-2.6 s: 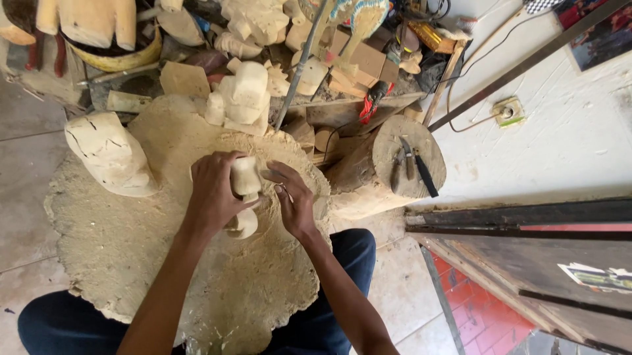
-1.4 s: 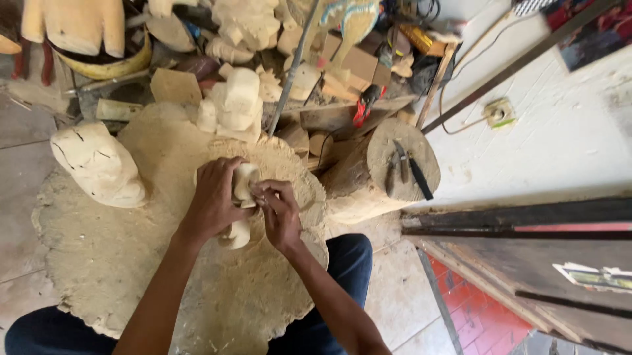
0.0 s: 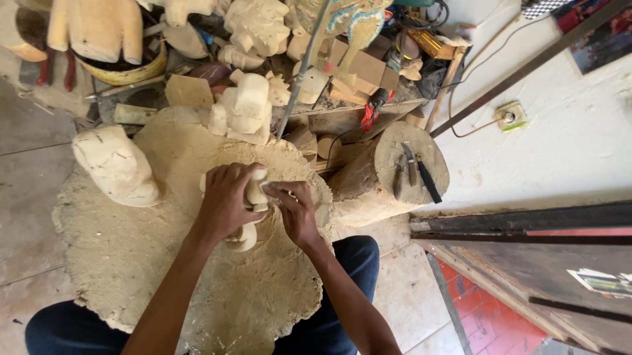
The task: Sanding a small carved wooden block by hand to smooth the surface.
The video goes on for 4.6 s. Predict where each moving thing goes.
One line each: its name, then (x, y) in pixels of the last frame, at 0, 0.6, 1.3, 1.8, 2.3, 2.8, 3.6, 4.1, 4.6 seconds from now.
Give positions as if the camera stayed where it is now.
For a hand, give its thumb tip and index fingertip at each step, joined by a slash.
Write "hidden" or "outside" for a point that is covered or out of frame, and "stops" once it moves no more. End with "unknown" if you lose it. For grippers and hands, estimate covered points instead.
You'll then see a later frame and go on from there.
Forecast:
small folded piece of sandpaper: (266, 189) (262, 190) (261, 187) (255, 192) (263, 184) (261, 183) (281, 174) (257, 187) (266, 189)
left hand: (262, 213)/(261, 167) (269, 215)/(253, 166) (266, 213)/(250, 165) (264, 216)/(248, 166) (265, 210)/(251, 164) (264, 213)/(250, 167) (265, 200)/(249, 157) (257, 208)/(236, 160) (249, 216)/(240, 173)
right hand: (275, 200)/(266, 190) (272, 197)/(261, 189) (272, 195)/(261, 189) (266, 203)/(254, 197) (276, 192)/(264, 187) (274, 189)/(262, 186) (289, 183)/(279, 178) (266, 197)/(253, 190) (270, 196)/(260, 189)

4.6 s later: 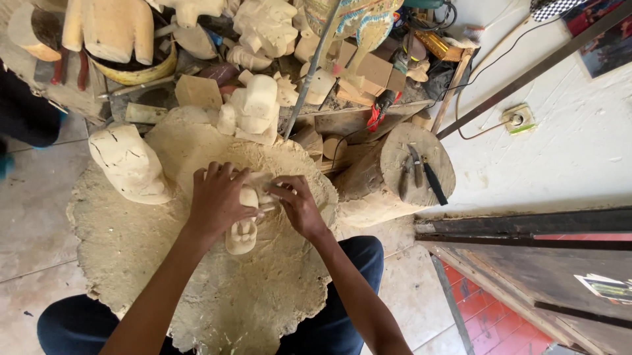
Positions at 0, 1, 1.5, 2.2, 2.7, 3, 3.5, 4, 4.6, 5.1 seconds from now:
small carved wooden figure: (245, 207) (243, 210) (245, 207) (254, 203) (268, 197) (261, 203) (248, 215) (249, 205) (255, 201) (255, 206)
small folded piece of sandpaper: (273, 189) (277, 194) (282, 192) (282, 192) (283, 177) (278, 188) (267, 202) (265, 195) (263, 188) hidden
left hand: (256, 215)/(248, 173) (252, 219)/(247, 175) (262, 222)/(243, 176) (271, 216)/(248, 171) (275, 218)/(255, 172) (273, 229)/(260, 174) (244, 245)/(234, 197) (251, 236)/(236, 191) (271, 231)/(249, 174) (267, 235)/(248, 177)
right hand: (277, 196)/(267, 189) (280, 197)/(271, 191) (285, 194)/(277, 189) (292, 199)/(286, 187) (292, 189)/(282, 176) (279, 198)/(273, 186) (274, 208)/(264, 200) (259, 221)/(245, 215) (260, 211)/(248, 199) (256, 208)/(253, 196)

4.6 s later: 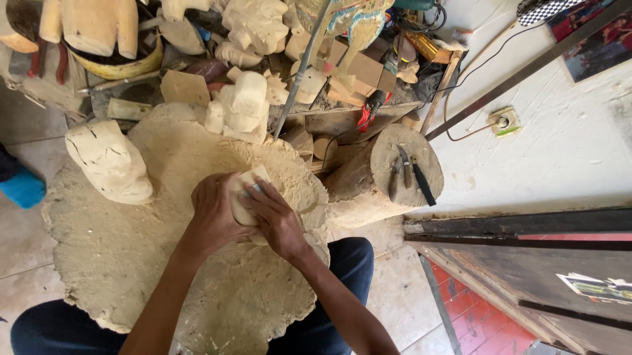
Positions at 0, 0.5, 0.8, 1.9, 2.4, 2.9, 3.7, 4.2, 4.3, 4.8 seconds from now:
small folded piece of sandpaper: (254, 186) hidden hidden hidden (238, 185) (241, 184) (246, 181) (253, 177) (230, 202) hidden
left hand: (262, 230)/(240, 172) (258, 234)/(239, 175) (259, 235)/(236, 175) (252, 232)/(231, 172) (253, 229)/(229, 171) (254, 232)/(225, 169) (253, 232)/(227, 176) stops
right hand: (251, 210)/(238, 198) (246, 206)/(244, 194) (254, 189)/(247, 175) (248, 197)/(239, 186) (234, 208)/(219, 198) (241, 202)/(230, 196) (257, 188)/(247, 178) (262, 191)/(250, 178) (240, 216)/(220, 206) (232, 207)/(219, 196)

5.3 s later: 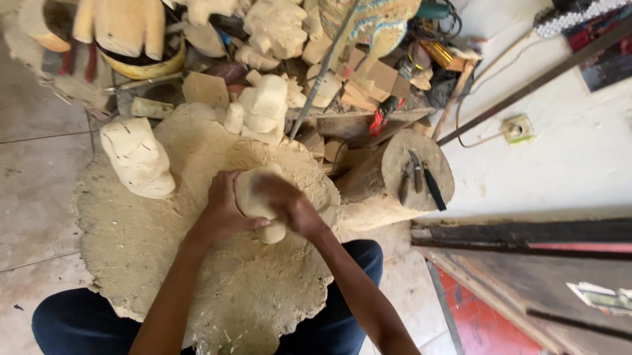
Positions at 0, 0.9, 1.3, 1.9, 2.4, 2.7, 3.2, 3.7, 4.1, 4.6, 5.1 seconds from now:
small carved wooden figure: (255, 199) (256, 198) (255, 188) (244, 195) (255, 191) (252, 193) (256, 193) (254, 188) (253, 191) (255, 180) (256, 182)
small folded piece of sandpaper: hidden (260, 191) (319, 172) (260, 186) (266, 190) (268, 185) (270, 186) (258, 192) (277, 185) (260, 187) (264, 195)
left hand: (268, 230)/(245, 174) (267, 234)/(243, 176) (276, 215)/(228, 175) (239, 163)/(242, 149) (237, 166)/(254, 160) (231, 173)/(244, 164) (236, 173)/(250, 163) (235, 174)/(248, 163) (228, 184)/(239, 168) (267, 216)/(243, 158) (260, 219)/(240, 165)
right hand: (282, 204)/(274, 197) (267, 210)/(253, 197) (322, 180)/(314, 167) (256, 199)/(255, 182) (251, 209)/(242, 197) (269, 195)/(263, 182) (271, 191)/(263, 178) (245, 208)/(247, 199) (277, 202)/(270, 189) (256, 203)/(248, 191) (258, 219)/(250, 205)

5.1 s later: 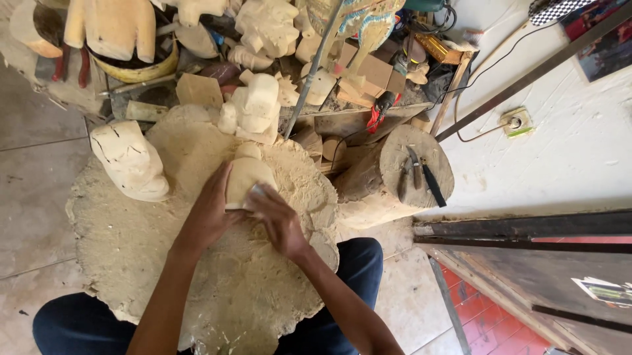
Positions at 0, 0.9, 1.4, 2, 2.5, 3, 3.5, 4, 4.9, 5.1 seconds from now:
small carved wooden figure: (248, 179) (248, 190) (247, 183) (246, 175) (263, 172) (269, 175) (263, 174) (261, 174) (251, 180) (251, 179)
small folded piece of sandpaper: (256, 192) (271, 172) (253, 157) (262, 157) (243, 186) (249, 177) (251, 183) (255, 181) (261, 171) (269, 170)
left hand: (252, 216)/(230, 163) (245, 206)/(223, 159) (237, 204)/(232, 149) (251, 199)/(237, 151) (258, 200)/(238, 156) (269, 199)/(246, 159) (263, 201)/(238, 157) (258, 201)/(236, 156) (263, 201)/(239, 157) (261, 203)/(233, 156)
right hand: (250, 217)/(242, 203) (279, 177)/(264, 166) (263, 161)/(247, 153) (264, 166)/(259, 150) (240, 208)/(235, 197) (250, 187)/(244, 181) (251, 201)/(245, 195) (253, 202)/(249, 193) (267, 180)/(262, 175) (269, 186)/(263, 180)

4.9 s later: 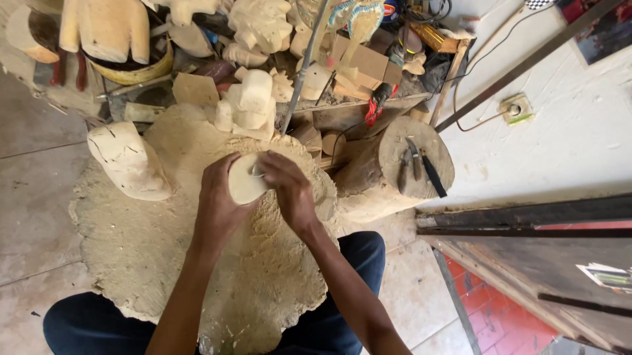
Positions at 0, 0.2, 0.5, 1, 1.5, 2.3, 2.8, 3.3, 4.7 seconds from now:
small folded piece of sandpaper: (258, 169) (266, 167) (260, 170) (251, 176) (241, 182) (249, 179) (289, 160) (262, 164) (267, 162)
left hand: (262, 199)/(236, 156) (260, 200)/(230, 154) (260, 201)/(234, 156) (259, 201)/(233, 157) (257, 202)/(232, 157) (250, 198)/(225, 154) (250, 192)/(219, 149) (254, 198)/(227, 153) (257, 198)/(234, 151)
right hand: (264, 178)/(259, 172) (267, 183)/(261, 177) (296, 158)/(281, 149) (280, 146)/(272, 137) (242, 203)/(236, 195) (256, 193)/(247, 187) (284, 179)/(278, 171) (257, 186)/(250, 179) (256, 200)/(248, 193)

